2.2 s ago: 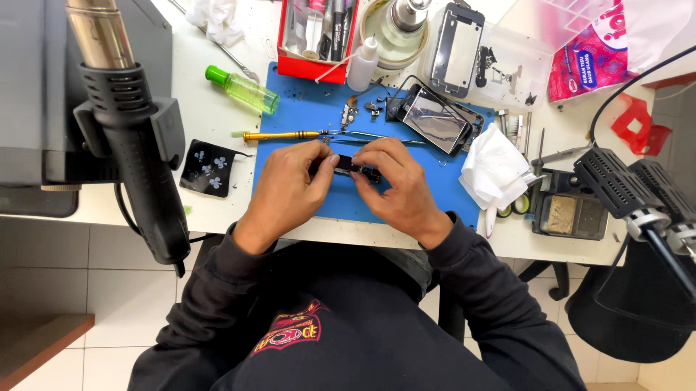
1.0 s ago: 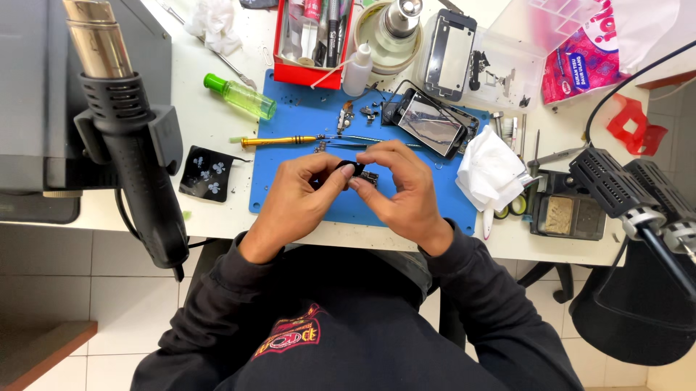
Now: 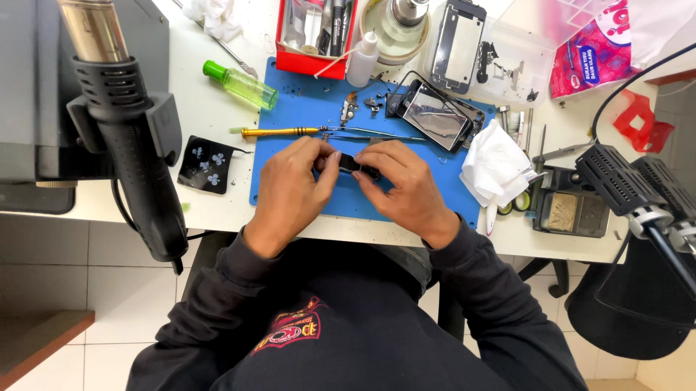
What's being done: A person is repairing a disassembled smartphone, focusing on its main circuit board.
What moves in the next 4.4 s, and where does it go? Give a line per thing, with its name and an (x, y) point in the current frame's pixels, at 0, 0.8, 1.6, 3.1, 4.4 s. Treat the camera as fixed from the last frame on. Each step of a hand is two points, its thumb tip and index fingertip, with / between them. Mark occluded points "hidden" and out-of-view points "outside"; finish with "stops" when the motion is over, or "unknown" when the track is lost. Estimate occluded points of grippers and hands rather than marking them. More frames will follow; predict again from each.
smartphone main circuit board: (349, 162) (337, 160) (336, 159) (352, 163) (397, 166)
left hand: (332, 152)/(333, 162) (334, 156)/(330, 153) (320, 146)/(325, 140) (338, 177)/(344, 160) (377, 153)/(376, 143)
right hand: (357, 168)/(354, 161) (350, 168)/(347, 167) (347, 177)/(346, 166) (359, 175)/(353, 164) (391, 167)/(387, 168)

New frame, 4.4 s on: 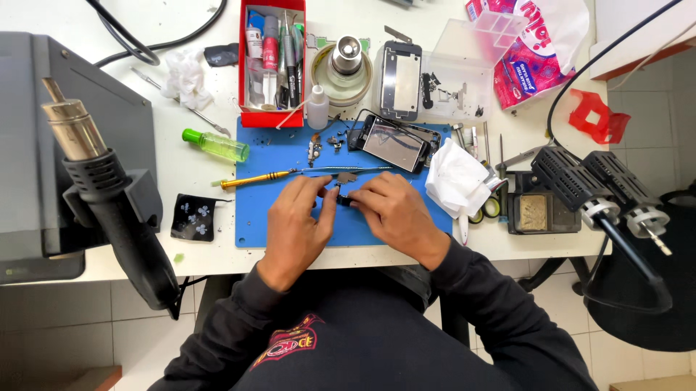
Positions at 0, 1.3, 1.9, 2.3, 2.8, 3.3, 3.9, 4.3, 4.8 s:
roll of white double-sided tape: (341, 74) (369, 72) (315, 180) (251, 182) (277, 186) (251, 186) (255, 182) stops
left hand: (335, 188)/(333, 180) (331, 156)/(335, 145) (302, 195)/(300, 185) (252, 205)/(246, 191) (277, 211)/(274, 197) (253, 213)/(250, 202) (254, 207)/(253, 196) stops
right hand: (353, 198)/(350, 198) (367, 111)/(413, 33) (311, 219)/(337, 158) (326, 174)/(320, 159) (362, 158)/(352, 153) (310, 170)/(309, 167) (309, 169)/(307, 171) (310, 176)/(308, 178) (309, 151)/(306, 153)

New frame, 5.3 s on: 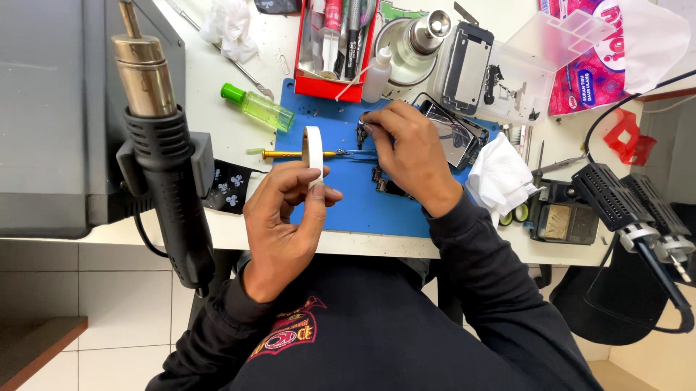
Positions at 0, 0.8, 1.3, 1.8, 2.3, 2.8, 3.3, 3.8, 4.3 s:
roll of white double-sided tape: (313, 157) (318, 154) (319, 157) (319, 159) (346, 158) (418, 177) (478, 211) (509, 222) (518, 234)
small silver and copper flex cable part: (362, 133) (383, 128) (372, 123) stops
left hand: (316, 188)/(318, 174) (323, 184)/(324, 171) (321, 186)/(324, 174) (322, 188)/(323, 175) (345, 188)/(350, 178) (409, 204)/(419, 196) (465, 228)/(475, 220) (500, 236)/(510, 220) (508, 251)/(523, 238)
right hand: (370, 121)/(364, 122) (379, 139)/(384, 123) (374, 137)/(381, 121) (376, 140)/(386, 124) (400, 169)/(401, 160) (434, 208)/(437, 199) (483, 219)/(477, 223) (528, 216)/(533, 205) (513, 215)/(524, 198)

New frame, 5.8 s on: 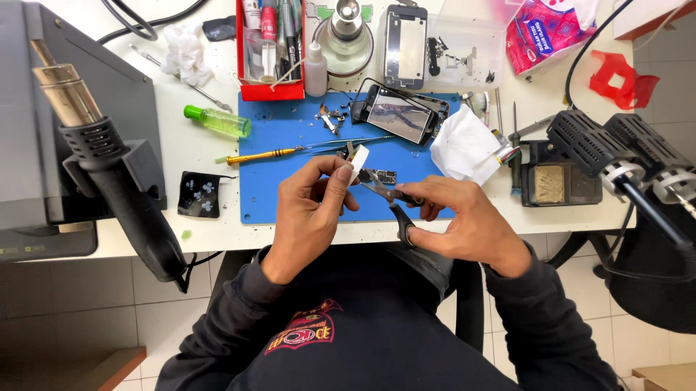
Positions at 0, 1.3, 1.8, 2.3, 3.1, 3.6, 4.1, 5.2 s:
roll of white double-sided tape: (355, 166) (352, 174) (352, 176) (354, 182) (314, 175) (360, 154) (369, 90) (348, 36)
scissors with black and green handles: (391, 200) (387, 200) (386, 201) (385, 203) (351, 168) (400, 163) (411, 100) (416, 112)
small piece of white tape: hidden hidden hidden hidden (287, 169) (317, 132) (291, 79) (346, 125)
left hand: (343, 169)/(354, 172) (344, 172)/(353, 179) (343, 172)/(349, 181) (337, 171)/(350, 176) (293, 196)/(282, 167) (316, 156)/(316, 134) (297, 106)/(291, 81) (343, 146)/(343, 125)
right hand: (410, 228)/(400, 193) (409, 217)/(388, 191) (408, 219)/(385, 195) (409, 222)/(387, 199) (365, 197)/(354, 166) (382, 189)/(394, 152) (393, 134)/(403, 93) (409, 136)/(424, 108)

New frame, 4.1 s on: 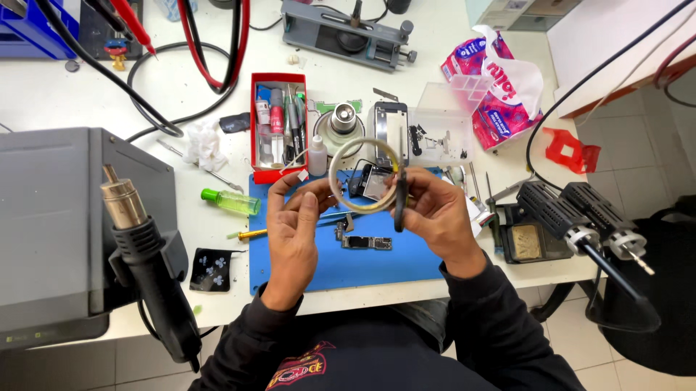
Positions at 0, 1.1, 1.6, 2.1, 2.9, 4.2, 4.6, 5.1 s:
smartphone main circuit board: (364, 242) (364, 242) (364, 242) (364, 242) (366, 232) (351, 228) (351, 230) (354, 233)
roll of white double-sided tape: (365, 175) (344, 129) stops
scissors with black and green handles: (401, 185) (406, 190) (458, 223) (446, 228) stops
small piece of white tape: (303, 175) (348, 205) (390, 218) (341, 224) (338, 228) (345, 221) (345, 222) (351, 228)
left hand: (310, 197)/(303, 175) (346, 224)/(345, 205) (388, 237)/(388, 217) (334, 235)/(339, 225) (331, 235)/(336, 227) (338, 220)/(342, 216) (340, 223)/(342, 216) (344, 228)/(345, 222)
right hand: (389, 214)/(395, 180) (402, 212)/(413, 188) (451, 241)/(468, 223) (454, 242)/(463, 224) (352, 236)/(363, 229) (350, 228)/(347, 229) (349, 230)/(345, 233) (362, 237)/(362, 228)

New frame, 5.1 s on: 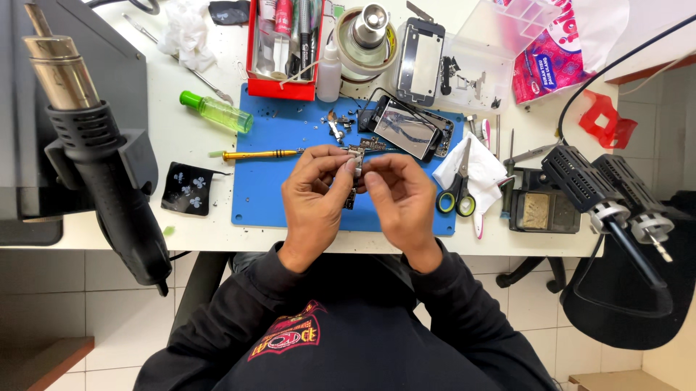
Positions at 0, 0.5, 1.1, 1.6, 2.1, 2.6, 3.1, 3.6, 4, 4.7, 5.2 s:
smartphone main circuit board: (357, 174) (359, 174) (366, 165) (366, 166) (369, 167) (369, 167) (362, 186) (362, 191) (360, 188) (347, 190) (341, 196)
small piece of white tape: (358, 165) (361, 169) (363, 163) (363, 166) (366, 168) (365, 169) (364, 180) (361, 183) (360, 180) (358, 182) (354, 191)
left hand: (350, 163)/(352, 156) (356, 166)/(358, 160) (358, 167)/(359, 163) (359, 170)/(360, 168) (361, 170)/(362, 167) (361, 170)/(361, 165) (360, 169)/(358, 156) (354, 169)/(362, 167) (343, 167)/(361, 162) (354, 189)/(362, 183) (351, 195)/(357, 196)
right hand: (370, 177)/(371, 167) (365, 166)/(363, 163) (365, 164)/(363, 165) (368, 166)/(364, 164) (368, 169)/(365, 169) (368, 168)/(365, 167) (367, 169)/(366, 169) (373, 171)/(365, 175) (366, 166)/(364, 166) (359, 167)/(359, 169) (353, 177)/(355, 179)

